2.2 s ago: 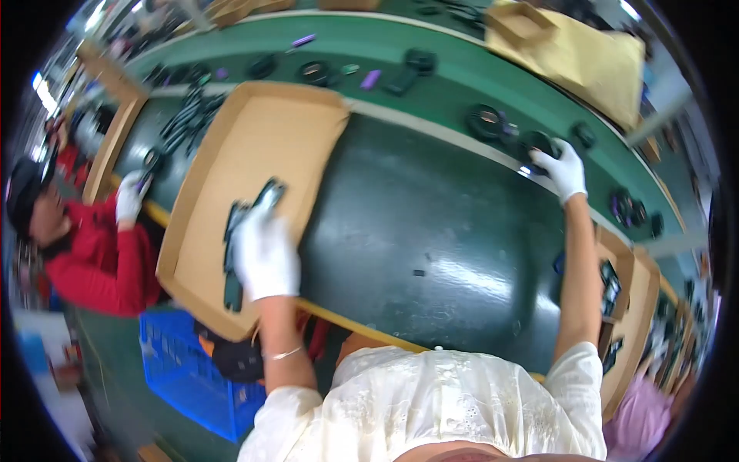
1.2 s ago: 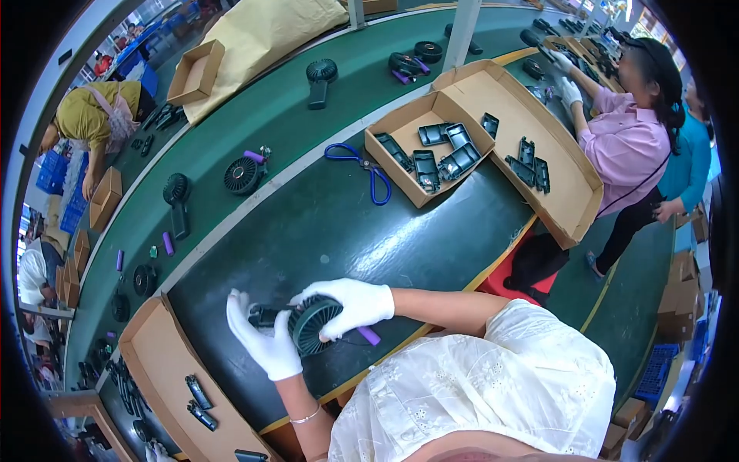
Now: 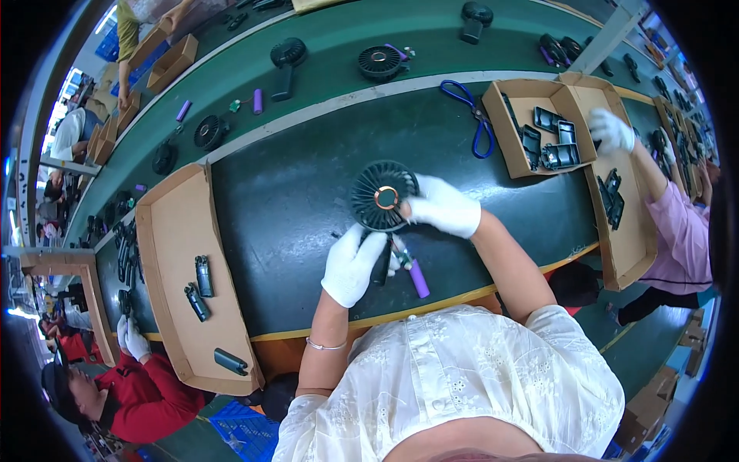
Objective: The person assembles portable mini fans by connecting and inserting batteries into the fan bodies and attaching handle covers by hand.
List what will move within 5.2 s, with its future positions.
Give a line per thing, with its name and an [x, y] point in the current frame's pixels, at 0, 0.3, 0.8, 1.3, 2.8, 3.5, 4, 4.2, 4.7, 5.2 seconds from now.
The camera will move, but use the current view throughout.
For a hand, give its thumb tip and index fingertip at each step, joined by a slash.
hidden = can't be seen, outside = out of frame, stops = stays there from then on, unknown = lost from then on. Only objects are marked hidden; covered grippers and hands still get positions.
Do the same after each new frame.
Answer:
round dark green fan head: [385, 196] [339, 175] [322, 215] [343, 228] [360, 186] [367, 188] [347, 184] [337, 185] [338, 183] [330, 194]
purple battery with wired circuit board: [418, 278] [426, 278] [409, 236] [412, 213] [409, 218] [401, 243] [408, 213] [397, 223] [377, 238] [376, 239]
dark green handle shell: [380, 261] [363, 251] [365, 255] hidden [378, 252] [384, 254] [384, 240] [376, 242] [379, 234] [373, 240]
left hand: [381, 235]/[391, 233] [349, 220]/[369, 210] [355, 247]/[356, 239] [359, 247]/[355, 230] [360, 216]/[382, 219] [364, 219]/[382, 220] [368, 214]/[376, 213] [357, 215]/[365, 213] [360, 213]/[370, 210] [355, 219]/[366, 203]
right hand: [394, 221]/[383, 197] [398, 266]/[390, 255] [407, 232]/[387, 232] [388, 236]/[379, 223] [391, 225]/[384, 218] [397, 237]/[378, 229] [410, 228]/[395, 196] [408, 244]/[393, 236] [383, 267]/[378, 239] [389, 235]/[394, 237]

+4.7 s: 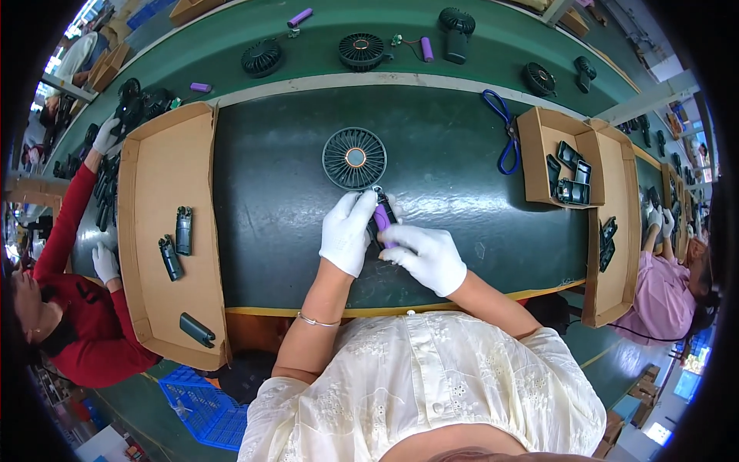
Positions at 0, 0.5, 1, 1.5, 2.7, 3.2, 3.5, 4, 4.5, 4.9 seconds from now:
round dark green fan head: [354, 158] [347, 167] [363, 172] [369, 169] [364, 158] [341, 156] [337, 159] [333, 155] [346, 190] [333, 177]
dark green handle shell: [385, 222] [380, 226] [386, 228] [386, 229] [387, 222] [377, 213] [377, 217] [361, 198] [363, 215] [364, 229]
dark green handle cover: hidden hidden hidden hidden [556, 160] [438, 198] [407, 207] [372, 196] [388, 237] [376, 231]
left hand: [370, 195]/[380, 195] [367, 201]/[379, 186] [379, 206]/[389, 190] [381, 206]/[391, 193] [379, 210]/[383, 195] [372, 202]/[372, 191] [370, 208]/[366, 194] [366, 209]/[370, 182] [378, 229]/[377, 209] [361, 234]/[371, 194]
right hand: [383, 257]/[385, 227] [397, 225]/[399, 227] [403, 210]/[393, 212] [403, 210]/[394, 209] [559, 146]/[563, 144] [447, 224]/[442, 194] [414, 228]/[411, 193] [378, 232]/[378, 198] [381, 254]/[380, 230] [365, 252]/[356, 249]

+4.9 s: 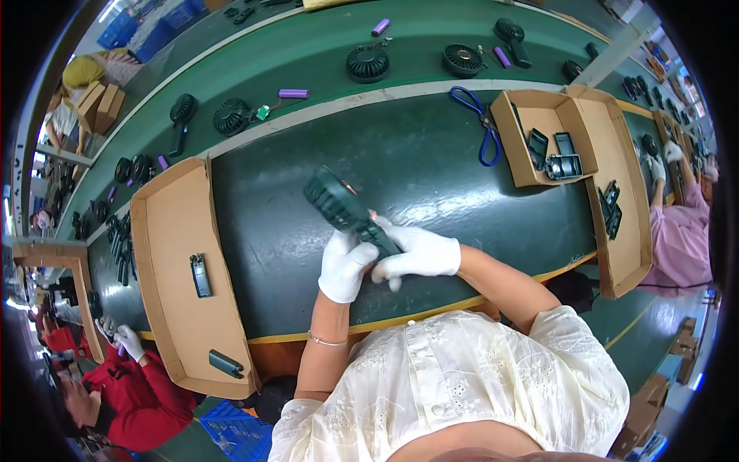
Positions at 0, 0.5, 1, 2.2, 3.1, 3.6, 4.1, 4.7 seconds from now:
round dark green fan head: [335, 199] [339, 196] [345, 32] [448, 37] stops
dark green handle cover: [381, 239] [382, 238] hidden [460, 65] stops
round dark green fan head: [368, 62] [368, 62] [368, 62] [433, 189] [404, 217] [418, 185] [419, 140] [415, 149]
purple battery with wired circuit board: [380, 27] [380, 27] [380, 27] [369, 229] [399, 210] [416, 199] [424, 202] [433, 207]
dark green handle shell: [201, 275] [201, 275] [201, 275] [207, 263] [370, 210] [430, 222] [400, 261] [404, 248]
left hand: [371, 247]/[374, 210] [363, 229]/[371, 217] [345, 53]/[331, 56] [209, 258]/[183, 263] [371, 210]/[368, 204] [424, 225]/[425, 219] [412, 201]/[409, 197] [408, 209]/[405, 192]
right hand: [378, 263]/[369, 263] [363, 261]/[364, 253] [378, 252]/[362, 251] [451, 192]/[429, 174] [417, 239]/[402, 177] [438, 182]/[429, 168] [429, 235]/[422, 221] [432, 205]/[416, 194]

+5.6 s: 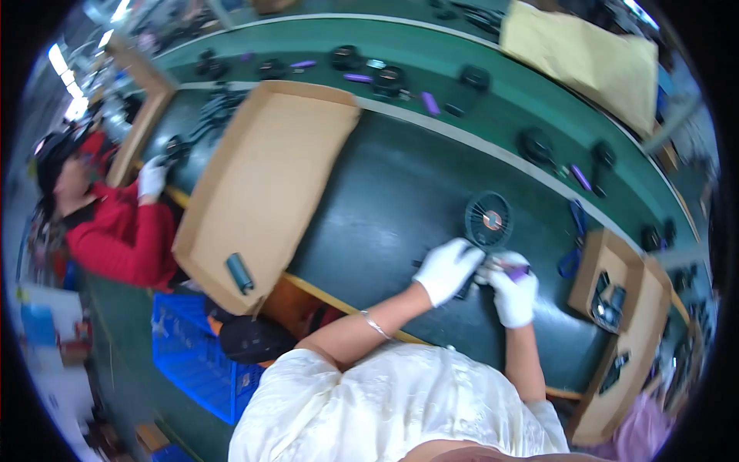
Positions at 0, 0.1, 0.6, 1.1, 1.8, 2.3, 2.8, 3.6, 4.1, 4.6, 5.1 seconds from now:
round dark green fan head: [488, 219] [484, 217] [487, 227] [482, 223] [481, 223] [459, 203] [460, 203] [459, 202] [464, 210] [460, 212] [476, 205]
purple battery with wired circuit board: [518, 274] [509, 276] [505, 272] [489, 282] [478, 285] [489, 257] [478, 268] [456, 268] [468, 261] [465, 281] [479, 274]
dark green handle shell: [468, 278] [460, 275] [457, 280] [457, 280] [459, 281] [459, 269] [456, 272] [464, 267] [464, 262] [459, 274] [472, 270]
left hand: [482, 258]/[479, 253] [472, 255]/[470, 252] [471, 244]/[479, 261] [467, 244]/[476, 256] [462, 241]/[471, 253] [463, 242]/[466, 250] [460, 237]/[465, 246] [459, 240]/[467, 245] [461, 247]/[467, 250] [463, 263]/[469, 257] [482, 255]/[488, 249]
right hand: [492, 269]/[495, 262] [484, 270]/[486, 260] [483, 267]/[485, 259] [480, 268]/[482, 263] [479, 279]/[476, 264] [488, 273]/[494, 246] [473, 281]/[477, 271] [440, 290]/[474, 248] [457, 276]/[470, 272] [603, 283]/[601, 267] [619, 287]/[622, 271]

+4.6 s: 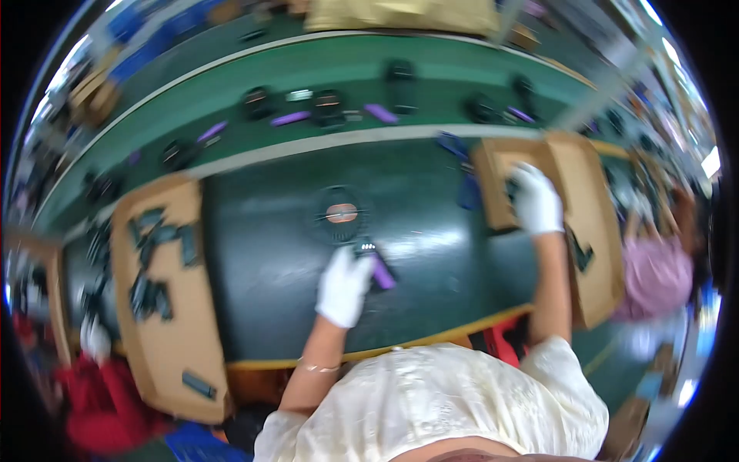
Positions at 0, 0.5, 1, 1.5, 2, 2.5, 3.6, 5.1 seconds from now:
round dark green fan head: [341, 214] [340, 207] [331, 204] [310, 208] [300, 216] [310, 207] [339, 234] [397, 62]
purple battery with wired circuit board: [382, 271] [390, 258] [385, 250] hidden hidden hidden hidden hidden
dark green handle shell: [373, 268] [382, 258] [379, 251] [354, 243] hidden hidden hidden hidden
dark green handle cover: hidden hidden [423, 244] [356, 245] [341, 256] [344, 256] [360, 287] [403, 91]
round dark green fan head: [256, 102] [256, 102] [256, 102] [256, 102] [256, 102] [256, 102] [256, 102] [412, 78]
left hand: [370, 257]/[373, 247] [381, 241]/[386, 231] [372, 236]/[376, 226] [355, 245]/[355, 233] [348, 241]/[346, 218] [346, 230]/[346, 214] [386, 262]/[376, 243] [426, 91]/[399, 64]
right hand: [523, 190]/[512, 177] [545, 180]/[540, 165] [453, 250]/[437, 219] [380, 258]/[371, 224] [376, 265]/[360, 245] [378, 255]/[372, 225] [369, 280]/[366, 278] [357, 293]/[336, 290]

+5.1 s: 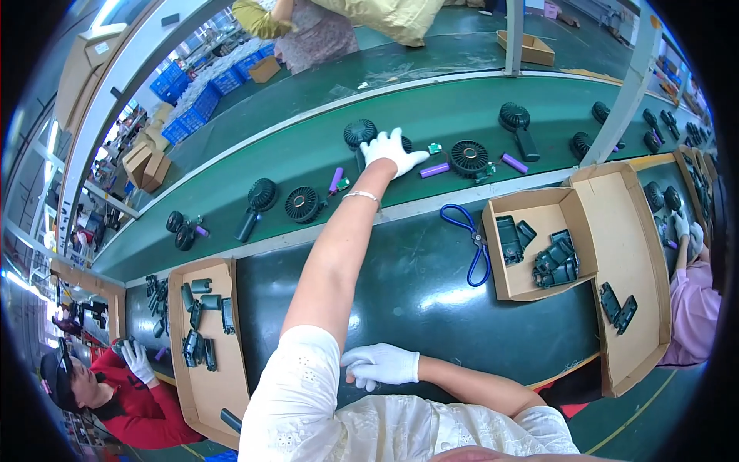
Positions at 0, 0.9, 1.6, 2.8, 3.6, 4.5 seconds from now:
round dark green fan head: [398, 148] [313, 379] [365, 305] [353, 296] [310, 389] [283, 395]
purple battery with wired circuit board: [434, 170] hidden hidden [415, 234] [407, 350] [385, 376]
dark green handle shell: [231, 420] [231, 420] [231, 418] [214, 402] [314, 321] [338, 346]
left hand: [423, 153]/[394, 128] [342, 316]/[344, 300] [233, 408]/[217, 407] [229, 410]/[216, 390] [318, 314]/[302, 310] [340, 350]/[354, 333]
right hand: [354, 370]/[341, 365] [371, 349]/[353, 309] [409, 271]/[403, 256] [408, 261]/[397, 255] [367, 340]/[361, 318] [353, 359]/[355, 337]

